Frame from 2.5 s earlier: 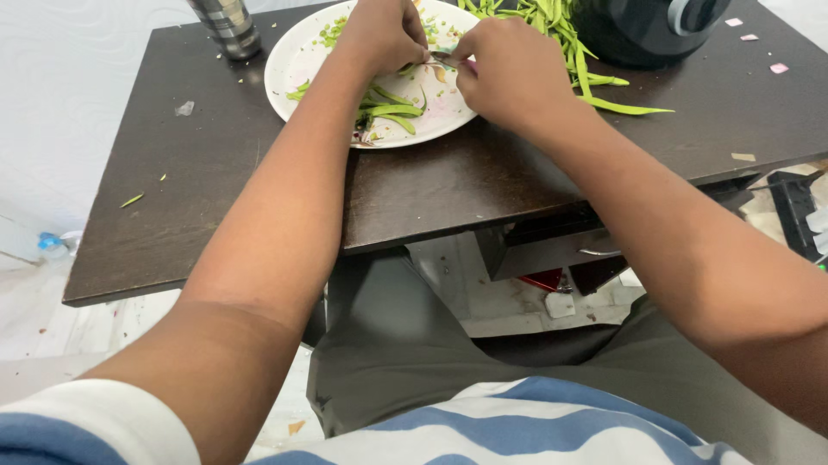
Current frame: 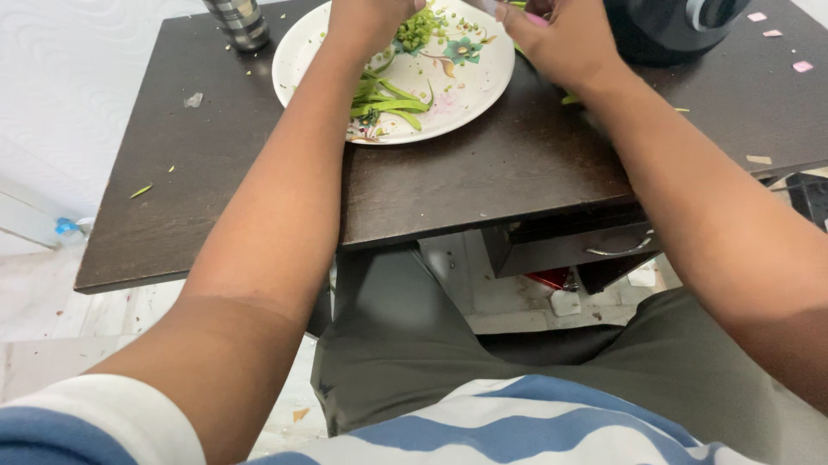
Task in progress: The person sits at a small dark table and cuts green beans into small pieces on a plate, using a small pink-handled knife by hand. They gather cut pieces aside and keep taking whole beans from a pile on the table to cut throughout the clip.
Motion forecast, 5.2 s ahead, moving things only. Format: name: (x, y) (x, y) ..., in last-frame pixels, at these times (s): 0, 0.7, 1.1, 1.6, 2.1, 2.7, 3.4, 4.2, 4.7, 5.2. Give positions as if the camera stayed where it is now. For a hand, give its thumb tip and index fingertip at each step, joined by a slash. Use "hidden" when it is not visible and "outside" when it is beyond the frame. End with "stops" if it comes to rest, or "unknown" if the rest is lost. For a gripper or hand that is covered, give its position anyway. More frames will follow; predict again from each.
small pink-handled knife: (502, 10) (487, 12) (484, 18) (487, 30) (487, 27) (495, 20) (519, 23) (547, 26) (558, 21) (563, 13)
green bean: hidden hidden hidden hidden hidden (419, 12) (450, 14) (488, 16) (501, 12) outside
right hand: (502, 12)/(511, 7) (490, 27)/(505, 22) (495, 26)/(507, 22) (490, 39)/(490, 24) (493, 40)/(489, 19) (488, 33)/(486, 9) (521, 5)/(522, 19) outside outside outside

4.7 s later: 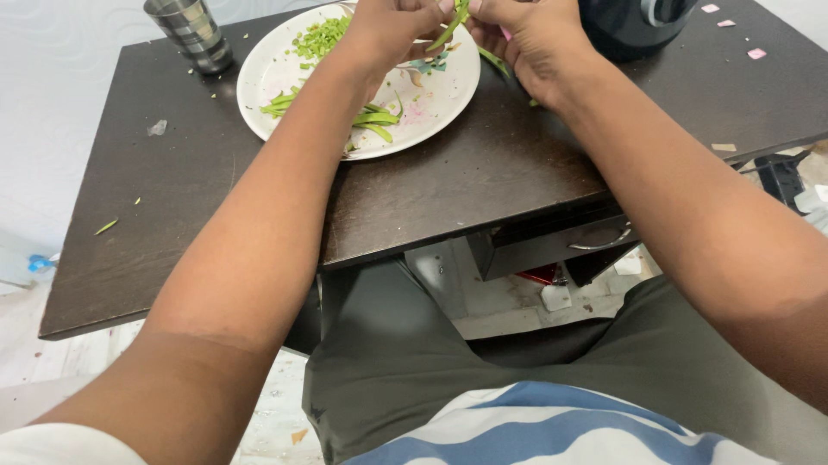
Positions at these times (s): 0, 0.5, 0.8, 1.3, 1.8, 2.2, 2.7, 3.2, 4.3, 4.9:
small pink-handled knife: (506, 32) (509, 25) (506, 29) (503, 30) (494, 31) (460, 10) (463, 48) (436, 63) (428, 61) (459, 49)
green bean: (450, 27) (459, 9) (443, 20) (439, 15) (389, 46) (412, 54) (413, 57) (412, 57) (408, 59) (399, 70)
left hand: (452, 11)/(449, 22) (449, 20)/(449, 13) (443, 11)/(447, 13) (437, 5)/(444, 13) (396, 39)/(390, 27) (397, 61)/(389, 41) (400, 62)/(394, 52) (403, 62)/(395, 53) (399, 66)/(395, 56) (407, 61)/(392, 52)
right hand: (476, 3)/(482, 0) outside outside outside outside/(470, 13) (458, 13)/(468, 24) (466, 48)/(456, 27) (450, 72)/(437, 62) (448, 69)/(431, 65) (459, 49)/(449, 30)

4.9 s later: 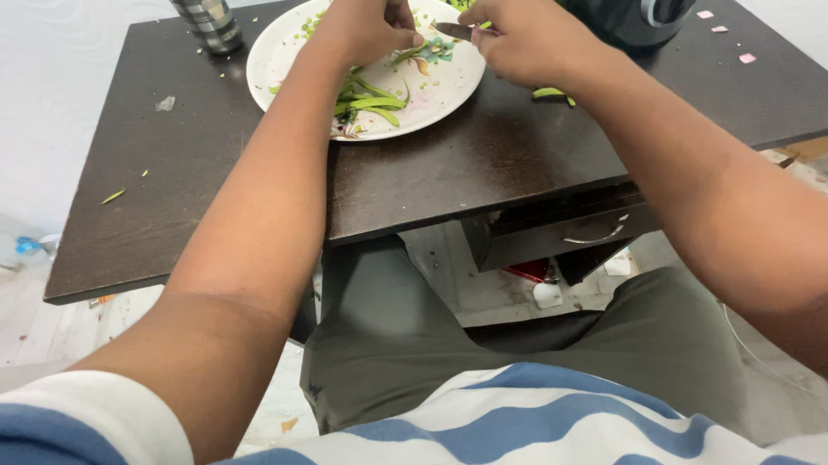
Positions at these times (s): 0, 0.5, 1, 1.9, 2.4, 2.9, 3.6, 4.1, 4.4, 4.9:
small pink-handled knife: (472, 32) (450, 48) (435, 42) (432, 43) (469, 42) (466, 39) (448, 49) (431, 49) (449, 41) (425, 47)
green bean: (410, 53) (415, 48) (423, 41) (416, 44) (412, 46) (424, 44) (413, 44) stops
left hand: (419, 44)/(404, 35) (409, 50)/(403, 44) (416, 45)/(409, 40) (415, 47)/(407, 39) (415, 39)/(410, 27) (412, 48)/(404, 36) (401, 48)/(397, 37) (401, 46)/(396, 37) (406, 51)/(399, 40) (405, 52)/(395, 41)
right hand: (473, 32)/(462, 13) (461, 52)/(443, 45) (454, 57)/(444, 53) (455, 61)/(438, 54) (484, 50)/(463, 39) (481, 48)/(461, 31) (460, 56)/(444, 42) (462, 63)/(447, 56) (460, 46)/(442, 35) (449, 65)/(425, 51)

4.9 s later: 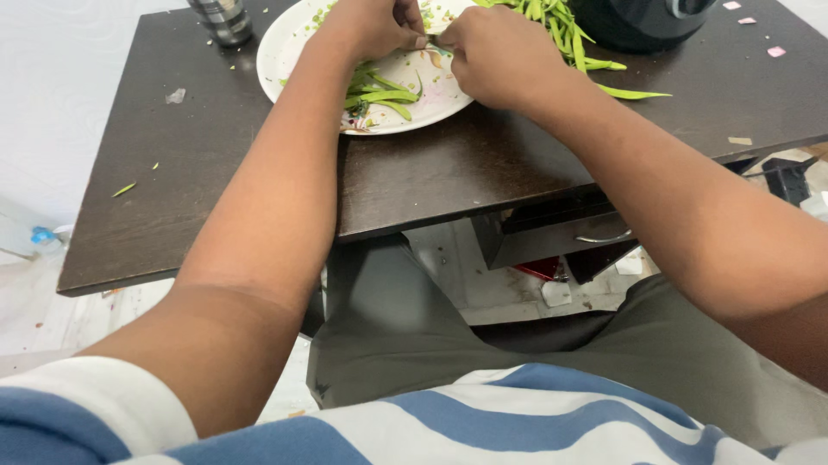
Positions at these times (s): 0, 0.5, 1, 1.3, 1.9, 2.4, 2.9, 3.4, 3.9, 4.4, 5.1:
small pink-handled knife: (441, 41) (456, 42) (466, 37) (455, 44) (458, 48) (451, 45) (442, 45) (460, 41) (443, 47) (472, 40) (469, 34)
right hand: (465, 59)/(441, 45) (469, 52)/(450, 41) (480, 47)/(466, 32) (468, 60)/(446, 45) (472, 62)/(449, 48) (467, 54)/(450, 44) (466, 59)/(450, 52) (471, 48)/(454, 36) (468, 65)/(444, 53) (487, 52)/(468, 35) (476, 44)/(466, 22)

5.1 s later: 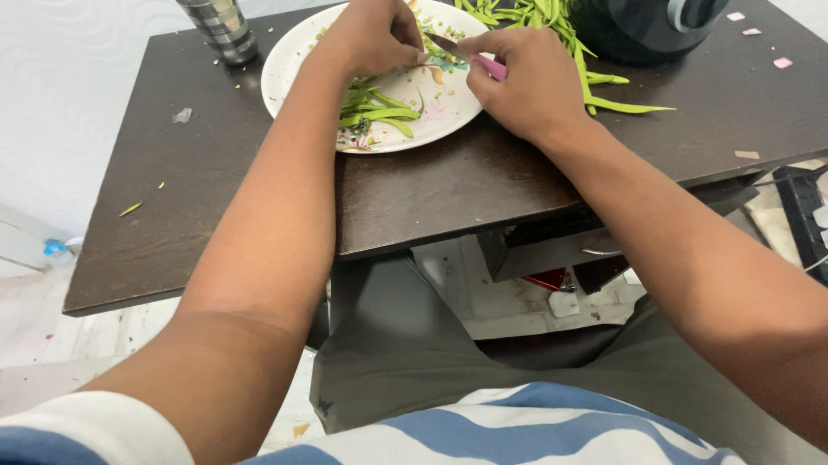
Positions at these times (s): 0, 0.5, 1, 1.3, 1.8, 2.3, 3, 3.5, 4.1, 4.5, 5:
small pink-handled knife: (470, 56) (475, 56) (476, 56) (473, 58) (464, 65) (463, 61) (459, 66) (443, 68) (464, 77) (450, 69) (462, 80)
right hand: (476, 65)/(466, 44) (481, 62)/(473, 42) (481, 63)/(472, 42) (479, 65)/(471, 45) (470, 72)/(457, 58) (472, 68)/(459, 55) (469, 75)/(453, 57) (464, 80)/(446, 70) (477, 88)/(460, 77) (466, 84)/(452, 72) (477, 91)/(460, 80)

